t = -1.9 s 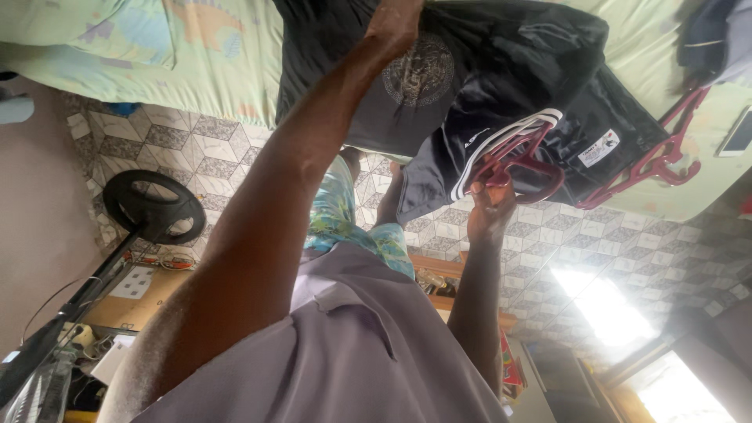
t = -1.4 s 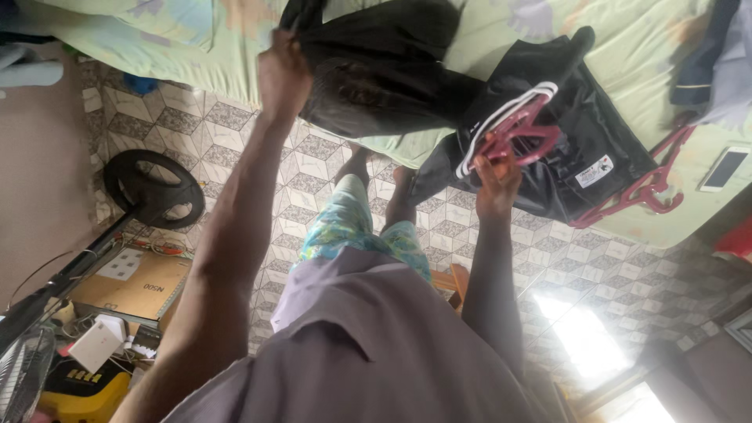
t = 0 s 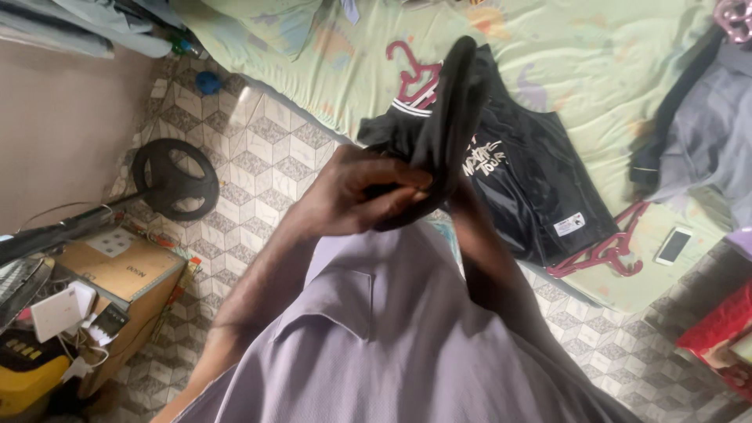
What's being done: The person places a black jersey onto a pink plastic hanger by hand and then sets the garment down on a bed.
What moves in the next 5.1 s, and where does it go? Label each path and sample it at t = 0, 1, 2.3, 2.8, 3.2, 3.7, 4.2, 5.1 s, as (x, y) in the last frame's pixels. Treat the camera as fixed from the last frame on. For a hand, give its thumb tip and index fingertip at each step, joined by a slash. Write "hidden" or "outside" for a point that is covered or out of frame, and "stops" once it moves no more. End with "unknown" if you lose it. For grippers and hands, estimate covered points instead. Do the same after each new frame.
black T-shirt with round emblem: (441, 135) (506, 176) (519, 150) (496, 144) (490, 145) (494, 147) (519, 142) (510, 149)
left hand: (414, 189)/(424, 180) (498, 156)/(502, 150) (474, 104)/(526, 105) (459, 109)/(511, 123) (472, 109)/(523, 131) (440, 88)/(494, 103) (414, 64)/(458, 76) (424, 67)/(430, 74)
right hand: (430, 124)/(429, 107) (537, 171)/(536, 164) (475, 223)/(485, 228) (554, 182)/(561, 172) (500, 182)/(503, 166) (572, 175)/(580, 164) (623, 176)/(636, 177) (628, 177)/(639, 172)

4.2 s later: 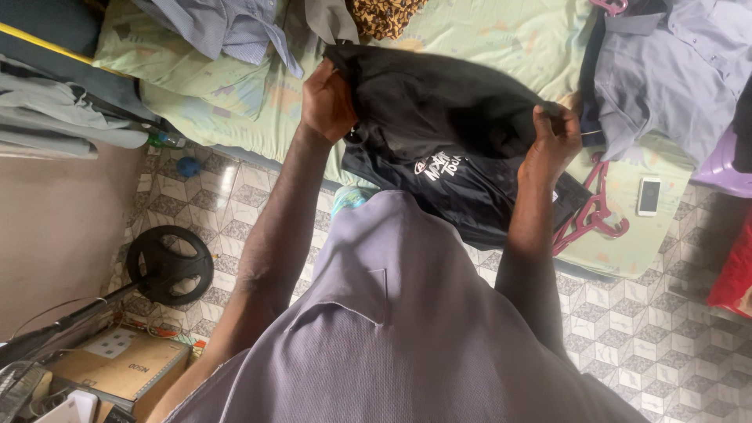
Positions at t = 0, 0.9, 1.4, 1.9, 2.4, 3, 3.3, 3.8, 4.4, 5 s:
black T-shirt with round emblem: (441, 103) (435, 111) (435, 101) (429, 73) (433, 75) (421, 108) (416, 100) (452, 113) (393, 122) (404, 132)
left hand: (334, 60)/(373, 61) (339, 57)/(349, 65) (345, 62)/(357, 56) (322, 30)/(348, 33) (384, 68)/(383, 18) (391, 118)/(409, 108) (396, 142)/(414, 134) (388, 186)/(388, 163) (389, 101)/(399, 97) (402, 105)/(416, 99)
right hand: (539, 110)/(550, 108) (544, 111)/(551, 104) (558, 103)/(559, 103) (574, 70)/(570, 90) (596, 51)/(589, 45) (514, 51)/(511, 55) (529, 43)/(529, 43) (576, 56)/(570, 56) (463, 107)/(460, 95) (435, 129)/(435, 115)

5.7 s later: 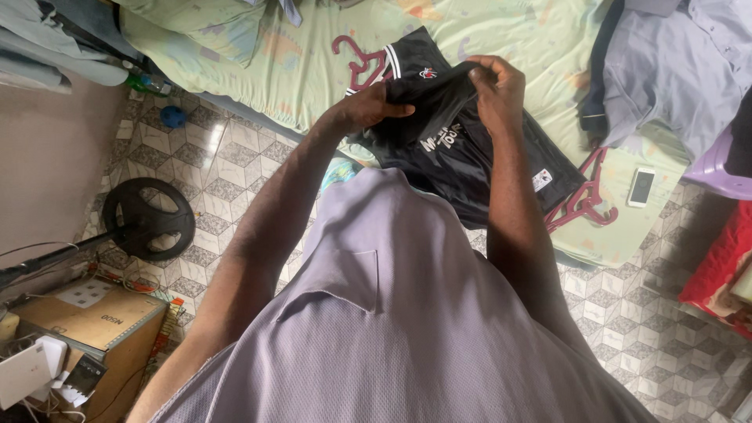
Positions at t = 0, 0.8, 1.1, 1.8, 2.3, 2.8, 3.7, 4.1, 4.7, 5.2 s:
black T-shirt with round emblem: (429, 106) (403, 82) (401, 64) (352, 76) (286, 43) (289, 45) (307, 48) (348, 82) (369, 100) (382, 112)
black jersey with white trim: (468, 159) (468, 159) (468, 159) (468, 159) (468, 159) (468, 159) (426, 8) (486, 49) (512, 91) (528, 104)
pink plastic hanger: (364, 65) (364, 65) (364, 65) (364, 65) (364, 65) (365, 50) (392, 77) (414, 104) (386, 118) (401, 99)
left hand: (416, 114)/(421, 100) (407, 69)/(423, 51) (391, 43)/(390, 21) (333, 17)/(331, 18) (303, 50)/(304, 50) (317, 64)/(316, 54) (352, 80)/(349, 71) (395, 129)/(370, 139) (422, 152)/(402, 156) (399, 143)/(383, 140)
right hand: (472, 74)/(468, 61) (440, 104)/(422, 106) (464, 87)/(462, 103) (368, 151)/(372, 139) (347, 129)/(346, 125) (365, 91)/(363, 92) (391, 97)/(392, 97) (401, 124)/(400, 123) (423, 135)/(409, 131) (420, 126)/(415, 123)

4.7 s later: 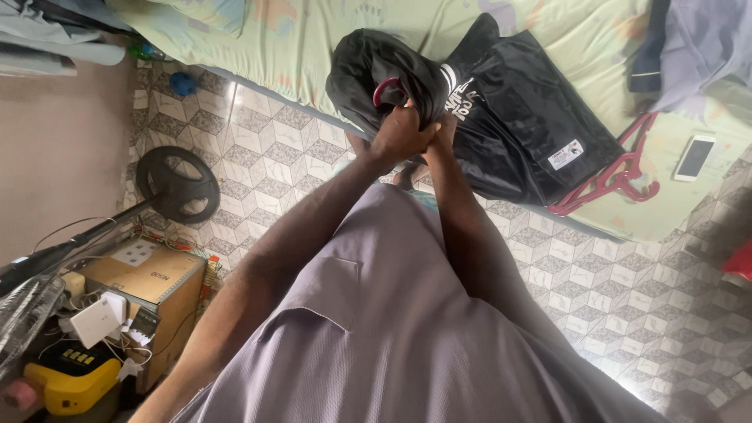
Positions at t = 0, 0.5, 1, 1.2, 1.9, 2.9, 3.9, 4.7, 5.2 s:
black T-shirt with round emblem: (374, 71) (390, 84) (398, 96) (402, 101) (416, 104) (422, 112) (433, 94) (437, 134) (442, 119)
black jersey with white trim: (517, 118) (518, 121) (516, 123) (515, 119) (520, 121) (528, 124) (540, 126) (535, 145) (535, 161)
pink plastic hanger: (394, 92) (408, 72) (409, 65) (408, 61) (430, 50) (385, 103) (371, 86) (409, 122) (399, 103)
left hand: (435, 129)/(414, 133) (407, 122)/(390, 118) (385, 157)/(365, 144) (377, 165)/(363, 154) (380, 107)/(372, 105) (386, 95)/(387, 92) (366, 70)/(368, 79) (411, 101)/(403, 100) (396, 76)/(387, 84)
right hand: (439, 103)/(423, 99) (435, 95)/(429, 92) (435, 88)/(431, 83) (435, 83)/(432, 79) (449, 77)/(445, 70) (469, 83)/(454, 78) (523, 131)/(517, 132) (455, 58)/(467, 62) (495, 119)/(494, 126)

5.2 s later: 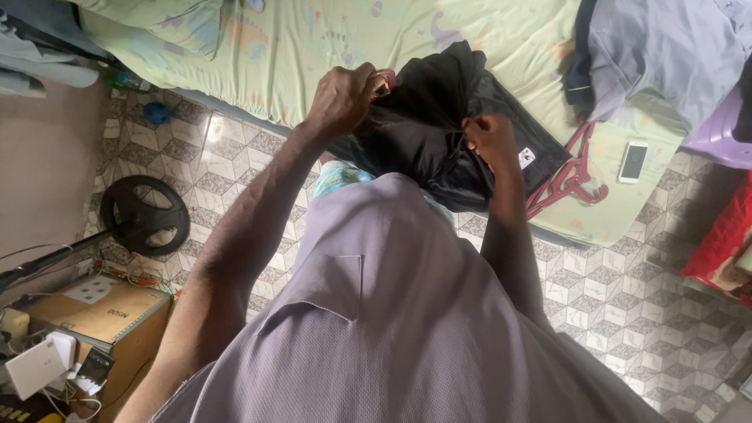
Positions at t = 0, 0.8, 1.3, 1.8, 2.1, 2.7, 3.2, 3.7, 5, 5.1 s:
black T-shirt with round emblem: (421, 118) (433, 122) (428, 123) (411, 137) (418, 132) (431, 123) (427, 119) (431, 122) (426, 133) (425, 133)
black jersey with white trim: (505, 159) (480, 170) (473, 171) (455, 176) (460, 178) (470, 179) stops
pink plastic hanger: (384, 82) (383, 90) (399, 82) (413, 77) (442, 70) (476, 63) (480, 60) (481, 64) (473, 82) (472, 84)
left hand: (379, 74)/(370, 83) (375, 83)/(369, 89) (397, 78)/(387, 82) (412, 67)/(405, 68) (369, 107)/(364, 90) (367, 86)/(356, 91) (361, 93)/(346, 94) (361, 149)/(357, 154) (385, 79)/(383, 76) (381, 76)/(383, 74)
right hand: (467, 120)/(466, 126) (527, 106)/(528, 99) (493, 67)/(501, 56) (416, 72)/(404, 59) (450, 54)/(437, 51) (485, 49)/(475, 41) (488, 43)/(478, 36) (513, 36)/(508, 49) (502, 60)/(489, 53) (501, 60)/(489, 53)

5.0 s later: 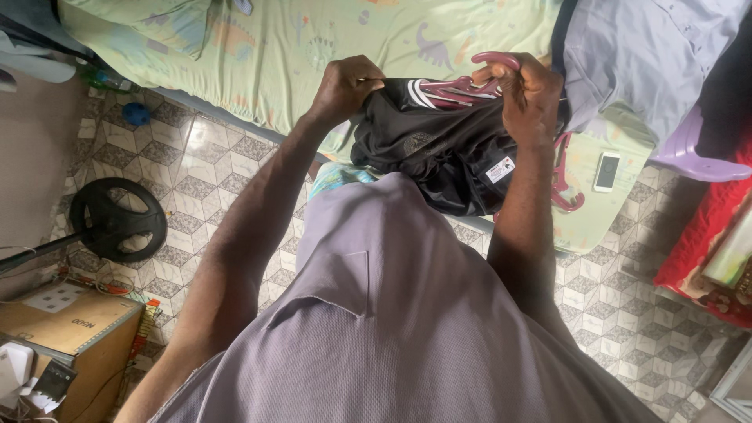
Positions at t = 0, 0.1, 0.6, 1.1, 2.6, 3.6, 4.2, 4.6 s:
black T-shirt with round emblem: (423, 135) (423, 135) (424, 136) (433, 138) (403, 87) (394, 92) (405, 104) (407, 75)
black jersey with white trim: (470, 176) (470, 178) (465, 184) (467, 186) (420, 152) (411, 159) (408, 154) (414, 151)
pink plastic hanger: (470, 86) (469, 88) (451, 86) (459, 86) (422, 16) (473, 34) (448, 38) hidden
left hand: (382, 84)/(380, 80) (380, 80)/(381, 79) (425, 69)/(426, 74) (418, 85)/(421, 86) (361, 11)/(363, 5) (278, 16)/(281, 10) (399, 43)/(391, 21) unknown
right hand: (498, 66)/(486, 60) (497, 66)/(485, 59) (471, 68)/(459, 62) (483, 64)/(472, 57) (479, 42)/(503, 6) (480, 32)/(489, 32) (463, 34)/(468, 25) (541, 19)/(550, 12)

